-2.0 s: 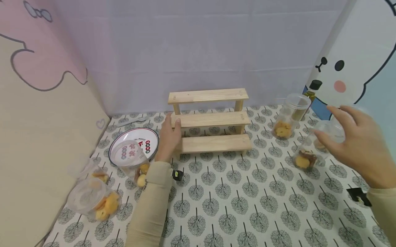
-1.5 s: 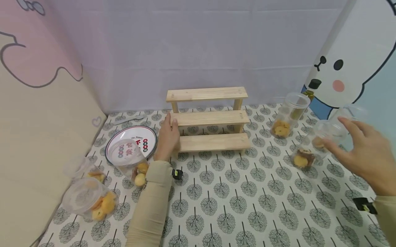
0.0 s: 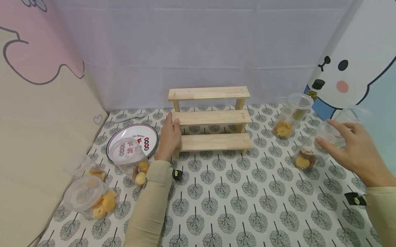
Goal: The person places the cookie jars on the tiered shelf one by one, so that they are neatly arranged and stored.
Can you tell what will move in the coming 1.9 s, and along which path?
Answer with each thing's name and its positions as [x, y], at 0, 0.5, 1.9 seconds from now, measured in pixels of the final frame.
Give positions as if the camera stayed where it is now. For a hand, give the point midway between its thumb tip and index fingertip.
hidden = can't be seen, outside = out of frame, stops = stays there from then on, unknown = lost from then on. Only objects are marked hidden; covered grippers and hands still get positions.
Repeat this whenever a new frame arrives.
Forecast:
clear jar with brown and yellow cookies: [316, 145] [316, 145] [284, 95]
right hand: [322, 130] [322, 130] [287, 71]

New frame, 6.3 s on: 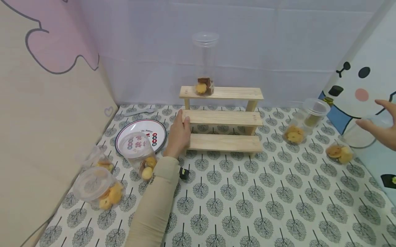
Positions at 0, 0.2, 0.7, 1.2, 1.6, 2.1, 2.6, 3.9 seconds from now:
clear jar with round sandwich cookies: [355, 138] [355, 138] [356, 139] [356, 139] [356, 139] [356, 139] [355, 140] [352, 104]
right hand: [370, 106] [372, 116] [375, 121] [375, 119] [375, 119] [374, 119] [374, 119] [373, 72]

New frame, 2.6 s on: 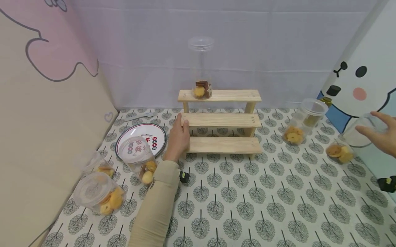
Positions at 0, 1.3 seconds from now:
clear jar with round sandwich cookies: [355, 139] [350, 103]
right hand: [372, 117] [369, 71]

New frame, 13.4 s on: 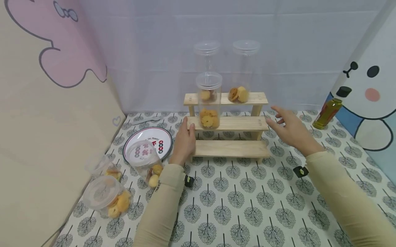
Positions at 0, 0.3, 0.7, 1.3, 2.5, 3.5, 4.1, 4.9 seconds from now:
clear jar with small round yellow cookies: [148, 164] [148, 164] [148, 164] [148, 164] [148, 164] [151, 166] [151, 166] [164, 156]
left hand: [188, 119] [188, 119] [188, 119] [188, 119] [172, 139] [151, 150] [151, 152] [167, 140]
right hand: [268, 113] [264, 118] [260, 120] stops

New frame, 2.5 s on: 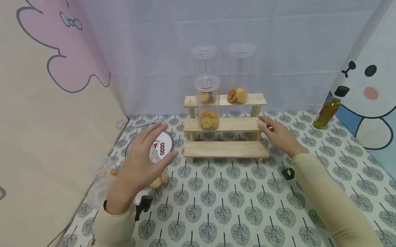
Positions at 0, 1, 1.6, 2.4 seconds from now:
clear jar with small round yellow cookies: [155, 167] [152, 166] [152, 166] [164, 156]
left hand: [171, 140] [152, 151] [152, 153] [167, 141]

